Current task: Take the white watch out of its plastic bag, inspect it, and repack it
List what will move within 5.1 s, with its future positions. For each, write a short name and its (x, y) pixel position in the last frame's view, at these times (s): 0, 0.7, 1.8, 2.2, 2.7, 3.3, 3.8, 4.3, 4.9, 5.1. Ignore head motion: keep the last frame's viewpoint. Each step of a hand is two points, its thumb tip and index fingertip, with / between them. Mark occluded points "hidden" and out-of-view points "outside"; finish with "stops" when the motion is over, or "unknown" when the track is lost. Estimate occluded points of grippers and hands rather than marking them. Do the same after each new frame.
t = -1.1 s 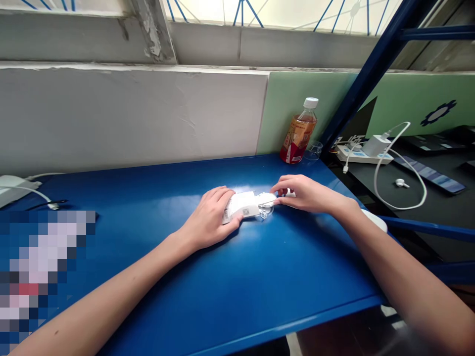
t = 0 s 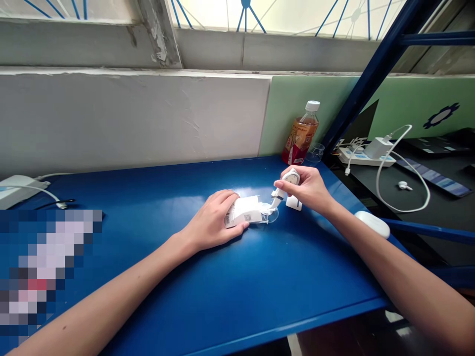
white wristwatch: (286, 184) (292, 178) (247, 191) (248, 194) (250, 193) (250, 193) (250, 194) (249, 192) (249, 190) (251, 188)
clear plastic bag with white insert: (249, 212) (254, 213) (227, 206) stops
left hand: (247, 224)/(243, 203) (253, 229)/(248, 194) (256, 202)/(270, 217) (256, 205)/(270, 219) (255, 206)/(272, 217) (255, 207)/(272, 219) (256, 208)/(272, 219) (255, 206)/(271, 218) (254, 203)/(268, 214) (257, 202)/(266, 210)
right hand: (273, 186)/(282, 186) (297, 160)/(271, 165) (248, 164)/(222, 168) (246, 172)/(223, 180) (253, 164)/(226, 174) (254, 164)/(223, 178) (255, 164)/(223, 179) (256, 162)/(225, 176) (258, 167)/(227, 172) (258, 165)/(232, 168)

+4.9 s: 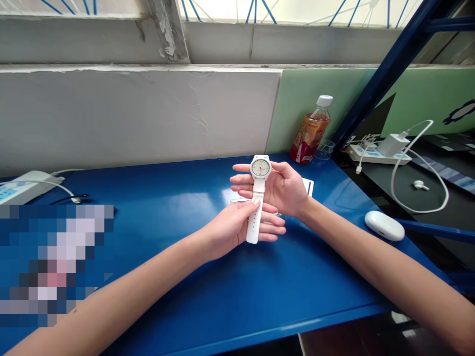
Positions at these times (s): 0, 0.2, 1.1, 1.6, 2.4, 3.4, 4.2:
left hand: (263, 200)/(277, 212) (267, 199)/(275, 208) (271, 210)/(283, 220) (273, 216)/(285, 220) stops
right hand: (267, 164)/(237, 169) (267, 161)/(241, 165) (255, 178)/(239, 170) (253, 183)/(238, 170) (253, 185)/(236, 177) (258, 194)/(236, 175) (255, 189)/(234, 176)

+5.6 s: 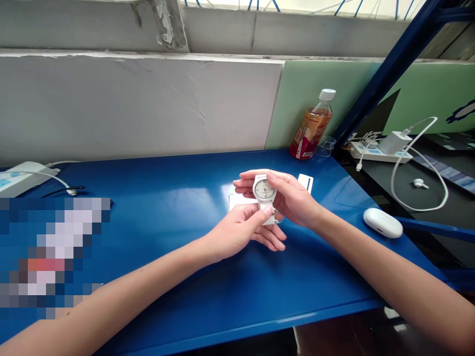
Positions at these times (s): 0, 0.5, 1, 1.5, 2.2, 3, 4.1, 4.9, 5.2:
white wristwatch: (264, 194) (266, 195) (253, 181) (255, 181) (249, 167) (270, 188) (267, 194) (265, 197) (265, 198)
clear plastic bag with white insert: (240, 202) (240, 202) (240, 202) (240, 202) (240, 202) (261, 208) (254, 199) stops
left hand: (279, 204)/(283, 220) (279, 203)/(282, 222) (263, 190)/(272, 201) (260, 191)/(270, 202) (252, 179)/(257, 185) (264, 222)/(259, 188) (253, 211)/(246, 190) stops
right hand: (265, 172)/(244, 177) (280, 154)/(245, 164) (254, 137)/(224, 154) (262, 132)/(226, 153) (260, 133)/(236, 142) (277, 175)/(274, 183) (274, 188)/(273, 189) (270, 199)/(269, 193) (273, 199)/(269, 194)

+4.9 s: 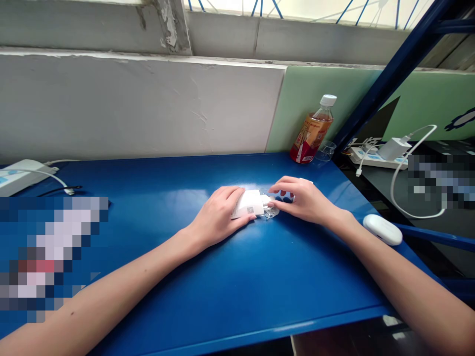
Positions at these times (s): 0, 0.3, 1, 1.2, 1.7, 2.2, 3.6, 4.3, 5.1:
clear plastic bag with white insert: (254, 204) (254, 204) (254, 202) (256, 204) (254, 204) (253, 204) (254, 204) (260, 197) (264, 203)
left hand: (253, 217)/(246, 195) (254, 217)/(247, 195) (255, 218)/(250, 193) (255, 219)/(252, 190) (254, 219)/(252, 191) (255, 219)/(252, 193) (255, 217)/(250, 190) (248, 210)/(254, 187) (240, 201)/(243, 201)
right hand: (270, 203)/(269, 197) (272, 203)/(268, 198) (274, 200)/(260, 188) (284, 189)/(273, 185) (271, 197)/(263, 195) (268, 208)/(261, 202) (270, 204)/(259, 204) (277, 190)/(270, 189) (276, 182)/(276, 186)

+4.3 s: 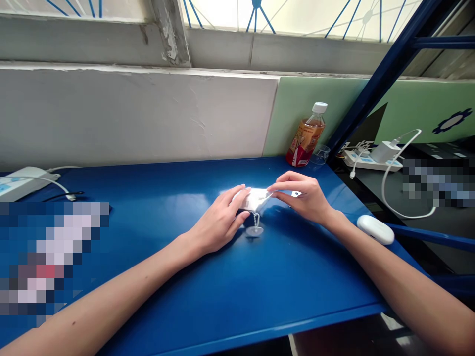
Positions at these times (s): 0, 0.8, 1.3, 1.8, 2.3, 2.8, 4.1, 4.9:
white wristwatch: hidden (263, 201) (261, 211) (262, 215) (261, 214) (253, 208) stops
clear plastic bag with white insert: (257, 200) (261, 206) (261, 216) (261, 216) (261, 216) (253, 209) stops
left hand: (246, 213)/(251, 190) (239, 204)/(241, 204) (233, 202)/(238, 200) (237, 212)/(241, 212) (257, 239)/(251, 195) (250, 219)/(245, 194) (247, 229)/(243, 200) (246, 220)/(246, 201)
right hand: (273, 193)/(267, 192) (273, 186)/(273, 189) (269, 195)/(269, 196) (265, 210)/(260, 199) (263, 210)/(258, 196) (268, 210)/(263, 194) (272, 221)/(264, 196) (274, 232)/(260, 199)

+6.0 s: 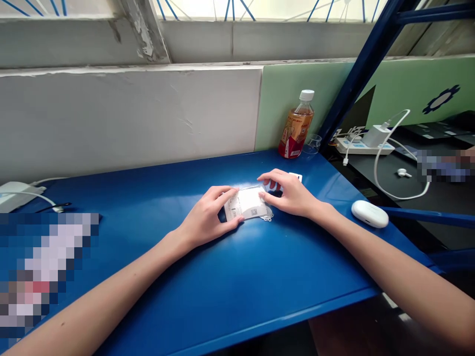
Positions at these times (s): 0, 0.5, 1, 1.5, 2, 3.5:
right hand: (261, 194)/(259, 185) (259, 217)/(250, 189) (259, 214)/(251, 190) (259, 214)/(251, 191) (261, 210)/(253, 191) (258, 209)/(251, 193)

